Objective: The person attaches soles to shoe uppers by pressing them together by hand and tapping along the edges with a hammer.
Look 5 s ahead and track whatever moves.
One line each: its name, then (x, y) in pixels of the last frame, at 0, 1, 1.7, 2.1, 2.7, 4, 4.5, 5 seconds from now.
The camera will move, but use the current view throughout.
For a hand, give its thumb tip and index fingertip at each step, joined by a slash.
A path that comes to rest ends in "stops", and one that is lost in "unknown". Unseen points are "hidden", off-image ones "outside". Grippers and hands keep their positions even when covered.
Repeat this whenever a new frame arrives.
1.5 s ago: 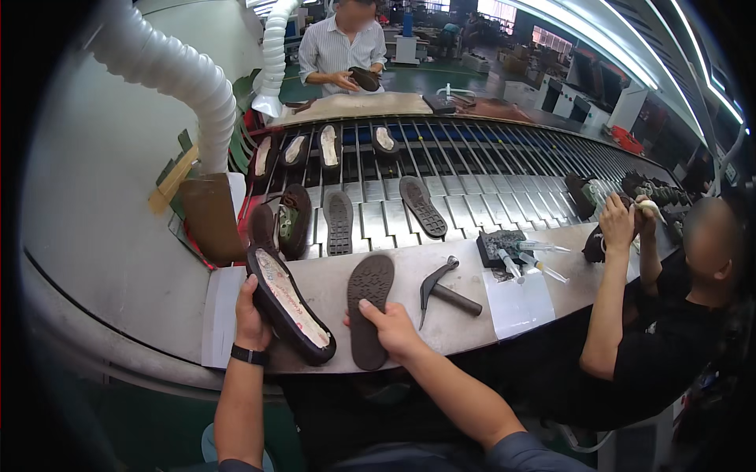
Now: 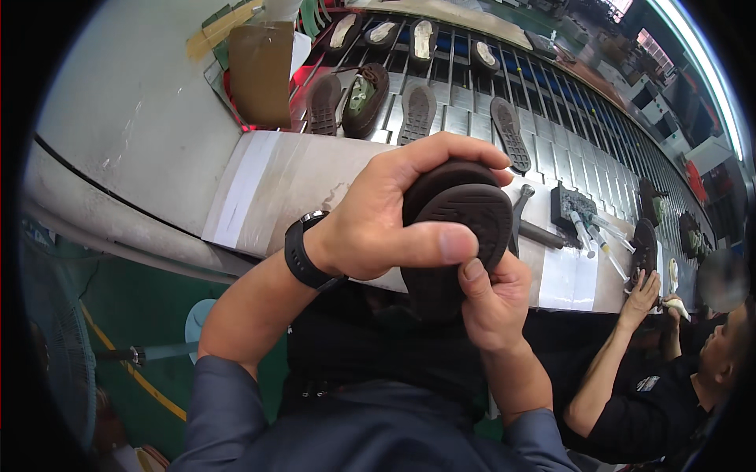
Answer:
brown moccasin shoe upper: (443, 183) (438, 179) (430, 193) (425, 197) (419, 203) (360, 222) (348, 227) (355, 232)
dark brown rubber sole: (455, 248) (451, 232) (483, 195) (482, 192) (475, 190) (366, 266) (340, 265) (341, 271)
left hand: (467, 228)/(490, 149) (463, 266)/(495, 158) (456, 80)/(500, 101) (463, 85)/(503, 97) (480, 140)/(492, 102) (331, 252)/(334, 209) (310, 261)/(313, 221) (327, 263)/(311, 234)
right hand: (468, 260)/(446, 231) (459, 254)/(440, 236) (508, 177)/(471, 170) (508, 174)/(475, 167) (500, 172)/(478, 150) (373, 276)/(386, 268) (346, 277)/(370, 263) (345, 279)/(366, 271)

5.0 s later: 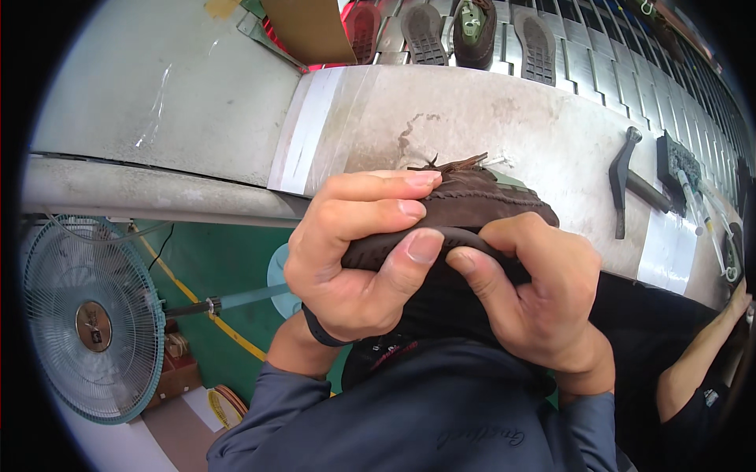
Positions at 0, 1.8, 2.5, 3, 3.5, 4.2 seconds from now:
brown moccasin shoe upper: (472, 201) (524, 133) (509, 110) (511, 123) (479, 151) (491, 141)
dark brown rubber sole: (449, 248) (572, 177) (547, 156) (547, 166) (528, 133) (534, 131)
left hand: (433, 244)/(409, 201) (559, 88)/(560, 23) (561, 225)/(551, 40) (564, 228)/(551, 51) outside/(552, 21) outside/(523, 15)
right hand: (454, 258)/(483, 249) (593, 181)/(660, 152) (510, 201)/(563, 160) (511, 212)/(556, 170) (523, 164)/(565, 87) (523, 121)/(525, 61)

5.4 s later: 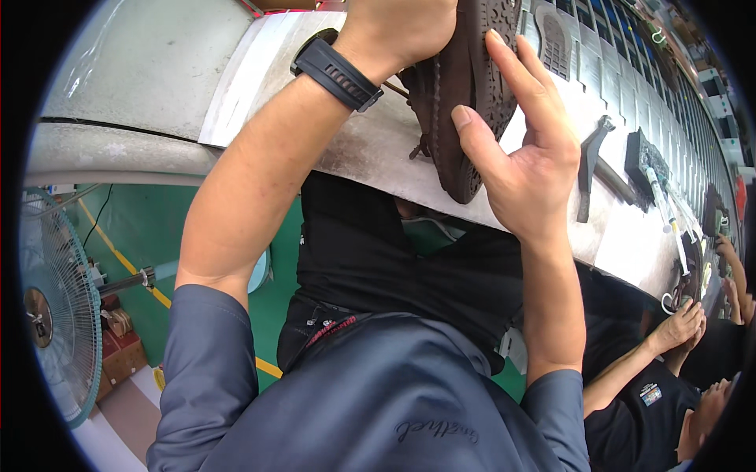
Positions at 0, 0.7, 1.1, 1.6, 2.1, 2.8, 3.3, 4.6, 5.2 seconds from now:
brown moccasin shoe upper: (449, 94) (444, 98) (455, 68) (486, 41) (435, 86) (331, 187) (455, 166) (479, 159) (488, 148)
dark brown rubber sole: (496, 92) (487, 92) (502, 87) (512, 131) (468, 179) (333, 225) (449, 200) (482, 182) (513, 158)
left hand: outside outside (515, 27)/outside (525, 153)/outside (488, 208)/(503, 51) (310, 248)/(282, 177) (434, 224)/(427, 158) (455, 187)/(457, 154) (487, 185)/(494, 78)
right hand: (465, 114)/(484, 45) (461, 120)/(477, 54) (518, 95)/(550, 47) (538, 120)/(571, 93) (489, 205)/(554, 176) (374, 226)/(373, 181) (476, 202)/(482, 177) (497, 186)/(515, 171) (563, 63)/(543, 63)

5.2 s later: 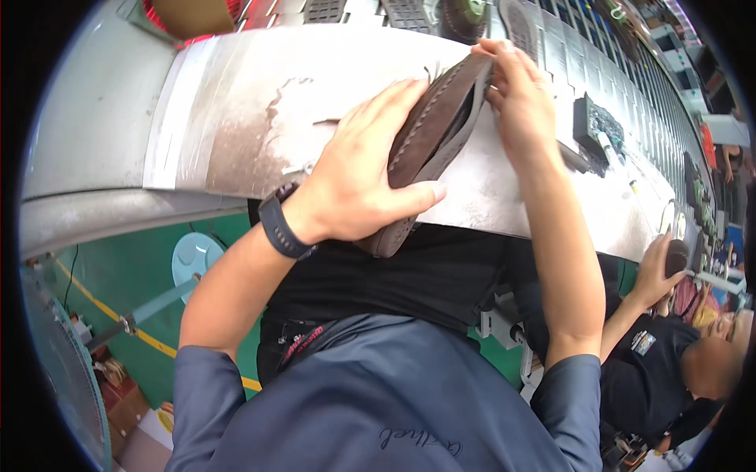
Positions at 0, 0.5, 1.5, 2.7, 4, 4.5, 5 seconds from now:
brown moccasin shoe upper: (425, 142) (433, 135) (439, 142) (442, 142) (436, 142) (436, 140) (440, 128)
dark brown rubber sole: (452, 147) (457, 149) (460, 154) (460, 148) (451, 173) (458, 145) (462, 133)
left hand: (427, 180)/(420, 72) (430, 187)/(429, 82) (434, 185)/(434, 82) (440, 196)/(430, 79) (457, 161)/(435, 79) (449, 195)/(412, 87) (462, 179)/(417, 89)
right hand: (498, 42)/(477, 45) (495, 18)/(456, 57) (476, 34)/(461, 44) (513, 53)/(463, 53) (424, 54)/(439, 56) (442, 34)/(438, 57) outside/(440, 32)

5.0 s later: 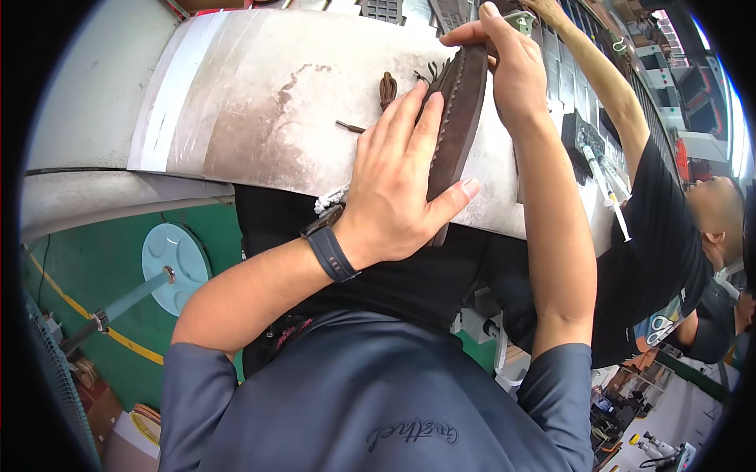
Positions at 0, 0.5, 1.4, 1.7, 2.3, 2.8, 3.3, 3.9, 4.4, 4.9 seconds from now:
brown moccasin shoe upper: (450, 132) (447, 136) (461, 117) (466, 116) (466, 112) (467, 122) (449, 138) (450, 148) (520, 46) (546, 128)
dark brown rubber sole: (470, 138) (468, 142) (481, 120) (484, 121) (483, 117) (481, 126) (470, 145) (467, 154) (549, 60) (571, 136)
cobbler's hammer: (552, 158) (552, 158) (546, 164) (565, 119) (557, 104) (560, 54) (537, 217) (560, 168) (616, 162) (673, 251)
left hand: (467, 181)/(432, 92) (461, 182)/(425, 90) (457, 192)/(450, 74) (460, 193)/(456, 76) (476, 157)/(450, 48) (480, 150)/(452, 43) (473, 111)/(446, 51) (475, 112)/(449, 55) (525, 132)/outside (541, 153)/(605, 44)
right hand: (480, 8)/(457, 40) (503, 57)/(508, 45) (503, 172)/(501, 138) (540, 109)/(536, 87) (542, 85)/(527, 76) (519, 36)/(508, 40) (512, 221)/(515, 187) (500, 140)/(507, 122) (625, 129)/(607, 97) (644, 263)/(671, 188)

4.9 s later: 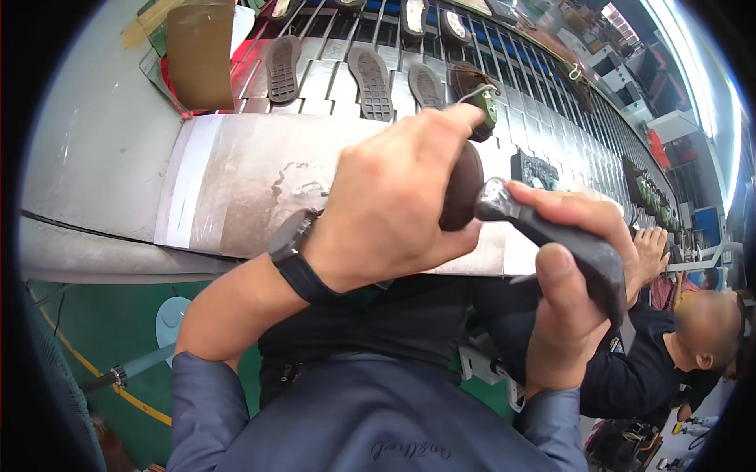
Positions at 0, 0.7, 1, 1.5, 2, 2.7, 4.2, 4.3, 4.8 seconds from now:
brown moccasin shoe upper: (455, 189) (376, 231) (369, 236) (365, 237) (371, 233) (369, 236) (397, 242) (399, 242) (410, 248)
dark brown rubber sole: (475, 189) (407, 233) (393, 239) (390, 242) (391, 241) (388, 245) (422, 246) (423, 248) (430, 252)
cobbler's hammer: (567, 245) (522, 343) (490, 265) (474, 224) (474, 224) (474, 224) (463, 245) (474, 290) (479, 328)
left hand: (464, 206)/(481, 111) (433, 308)/(448, 295) (402, 296)/(364, 247) (398, 300)/(358, 243) (399, 297)/(362, 240) (369, 258)/(369, 244) (400, 267)/(415, 242) (406, 272)/(415, 241) (422, 282)/(425, 242)
right hand: (532, 263)/(548, 199) (470, 359)/(471, 311) (465, 237)/(474, 216) (425, 171)/(412, 156) (424, 145)/(382, 147) (379, 173)/(383, 154) (481, 246)/(474, 219) (473, 270)/(473, 245) (463, 341)/(460, 314)

